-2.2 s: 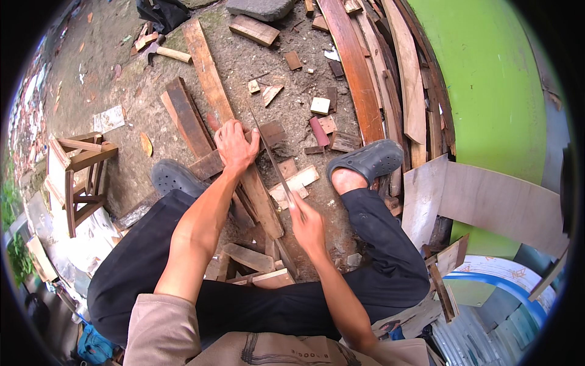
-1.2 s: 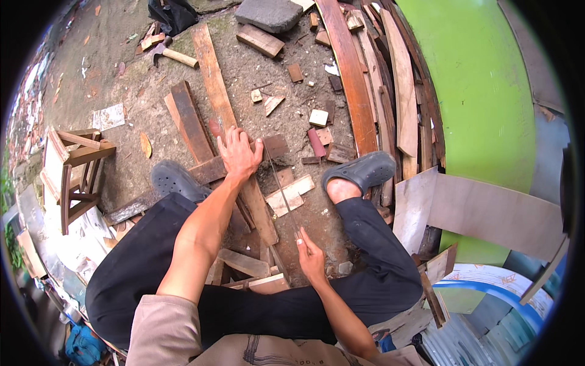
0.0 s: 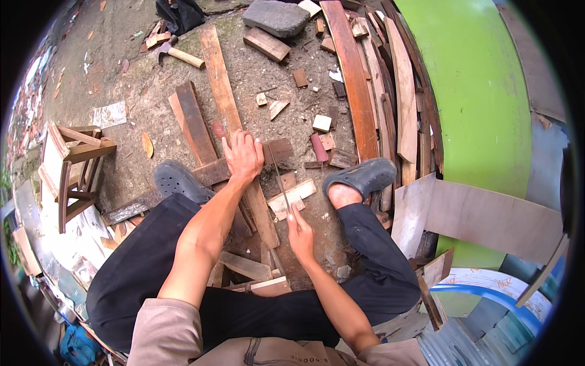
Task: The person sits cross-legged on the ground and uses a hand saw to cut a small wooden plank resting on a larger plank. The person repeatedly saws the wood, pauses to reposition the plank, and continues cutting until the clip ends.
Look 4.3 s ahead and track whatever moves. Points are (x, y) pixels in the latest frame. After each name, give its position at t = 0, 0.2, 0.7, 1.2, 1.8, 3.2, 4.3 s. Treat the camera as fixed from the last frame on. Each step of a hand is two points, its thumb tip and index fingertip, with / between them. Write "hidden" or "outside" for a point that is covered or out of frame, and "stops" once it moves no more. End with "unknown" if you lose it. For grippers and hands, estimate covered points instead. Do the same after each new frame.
hand saw with wooden handle: (282, 185) (288, 205) (289, 198) (285, 192) (280, 182) (291, 199) (290, 213)
long dark brown wooden plank: (211, 173) (212, 174) (211, 174) (211, 173) (212, 172) (210, 171) (198, 177)
left hand: (257, 142)/(250, 138) (256, 140)/(250, 138) (256, 139)/(250, 137) (256, 139)/(251, 138) (255, 138)/(249, 137) (257, 139)/(249, 134) (237, 172)/(219, 152)
right hand: (290, 216)/(293, 204) (298, 242)/(301, 231) (299, 230)/(302, 221) (297, 225)/(299, 215) (289, 211)/(292, 200) (305, 233)/(307, 222) (288, 244)/(298, 220)

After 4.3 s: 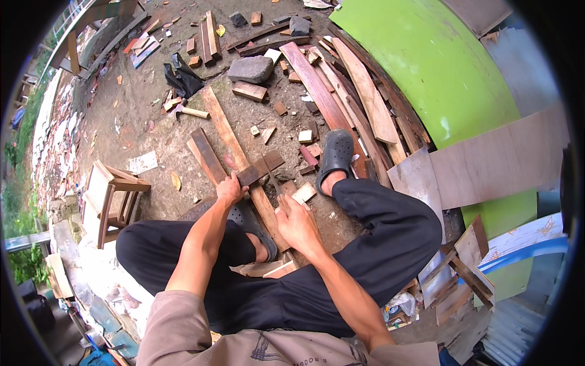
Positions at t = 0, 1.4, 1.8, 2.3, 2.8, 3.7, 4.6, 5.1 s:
hand saw with wooden handle: (277, 188) (292, 161) (255, 166) (251, 168) (254, 182) (250, 178) (242, 162) (241, 158)
long dark brown wooden plank: (218, 197) (211, 215) (194, 226) (191, 236) (194, 247) (189, 248) (190, 226) (187, 208)
left hand: (248, 189)/(232, 176) (253, 203)/(246, 188) (234, 225)/(225, 204) (229, 237)/(220, 214) (251, 253)/(224, 230) (238, 256)/(210, 235) (239, 237)/(206, 200) (225, 204)/(224, 169)
right hand: (279, 211)/(288, 197) (290, 176)/(300, 168) (260, 205)/(270, 188) (254, 226)/(274, 214) (260, 257)/(286, 238) (255, 256)/(259, 219) (237, 219)/(256, 211) (247, 170)/(263, 191)

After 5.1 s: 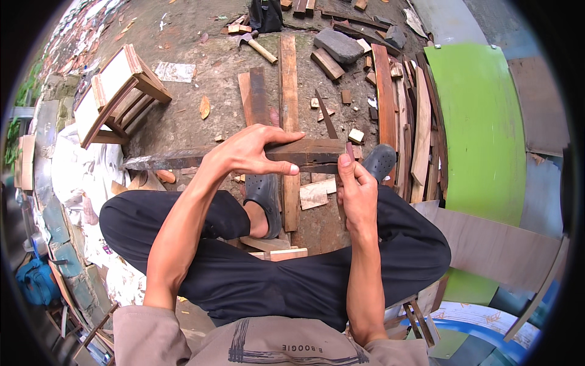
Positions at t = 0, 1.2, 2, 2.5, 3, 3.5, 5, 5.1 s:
hand saw with wooden handle: (336, 139) (379, 169) (350, 142) (356, 156) (344, 179) (342, 193) (318, 152) (321, 157)
long dark brown wooden plank: (239, 156) (240, 137) (234, 123) (233, 151) (233, 147) (237, 154) (245, 131) (248, 131)
left hand: (294, 176)/(299, 135) (303, 140)/(306, 113) (251, 132)/(233, 112) (252, 157)/(235, 147) (263, 149)/(256, 128) (282, 160)/(277, 143) (281, 131)/(277, 108) (286, 130)/(280, 112)
right hand: (341, 156)/(338, 181) (384, 199)/(392, 187) (353, 170)/(360, 159) (363, 187)/(369, 175) (345, 214)/(354, 198) (342, 225)/(350, 208) (317, 182)/(324, 163) (321, 184)/(326, 167)

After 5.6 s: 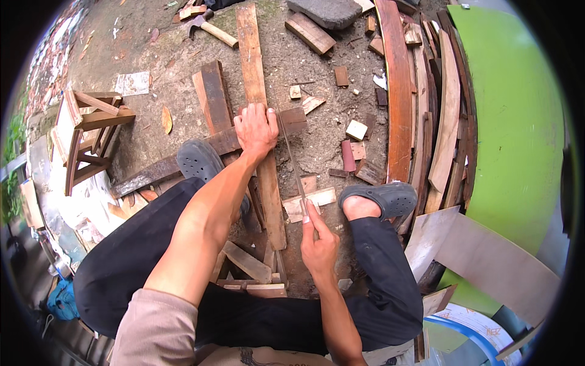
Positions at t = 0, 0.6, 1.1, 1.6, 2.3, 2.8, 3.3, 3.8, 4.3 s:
hand saw with wooden handle: (297, 178) (300, 194) (297, 190) (292, 170) (290, 195) (287, 167) (290, 182) (289, 179) (296, 208)
left hand: (271, 110)/(263, 113) (268, 113)/(263, 118) (270, 117)/(265, 121) (271, 113)/(267, 117) (270, 117)/(265, 122) (273, 117)/(268, 123) (272, 129)/(270, 131) (271, 126)/(269, 129) (270, 118)/(266, 122)
right hand: (307, 220)/(310, 203) (309, 238)/(313, 222) (307, 240)/(309, 223) (297, 212)/(302, 196) (293, 241)/(298, 225) (285, 216)/(291, 195) (288, 238)/(296, 224) (289, 228)/(298, 214) (300, 263)/(309, 249)

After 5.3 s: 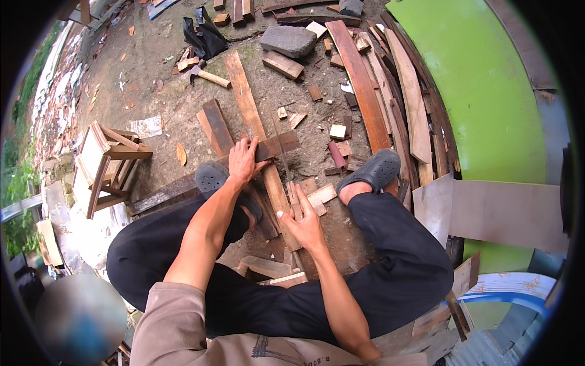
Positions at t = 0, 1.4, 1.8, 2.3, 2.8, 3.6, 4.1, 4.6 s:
hand saw with wooden handle: (288, 176) (286, 172) (292, 196) (295, 209) (292, 196) (291, 195) (289, 191) (286, 171)
left hand: (268, 165)/(256, 138) (273, 167)/(263, 147) (273, 170)/(250, 149) stops
right hand: (281, 212)/(297, 186) (291, 204)/(296, 182) (298, 237)/(306, 213) (300, 247)/(304, 222) (296, 245)/(300, 213) (293, 237)/(295, 207) (292, 233)/(296, 203) (289, 217)/(292, 189)

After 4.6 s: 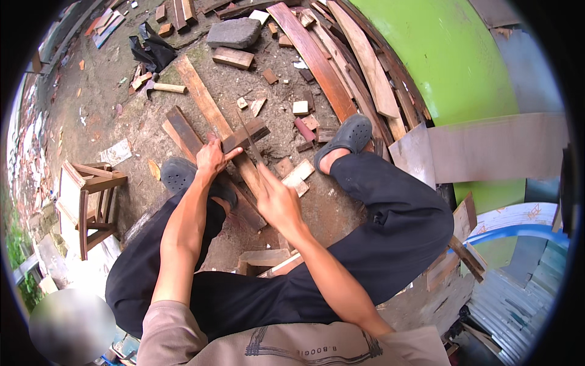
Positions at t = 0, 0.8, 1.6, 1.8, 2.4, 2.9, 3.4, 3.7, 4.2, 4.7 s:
hand saw with wooden handle: (257, 154) (254, 145) (254, 146) (260, 168) (259, 156) (254, 143) (259, 158) (252, 144) (257, 159) (257, 157)
right hand: (271, 198)/(268, 170) (258, 172)/(258, 145) (261, 181)/(260, 156) (274, 209)/(270, 178) (273, 195)/(269, 166) (268, 179)/(265, 153) (269, 191)/(266, 164) (258, 176)/(258, 149) (270, 199)/(264, 170) (268, 197)/(266, 170)

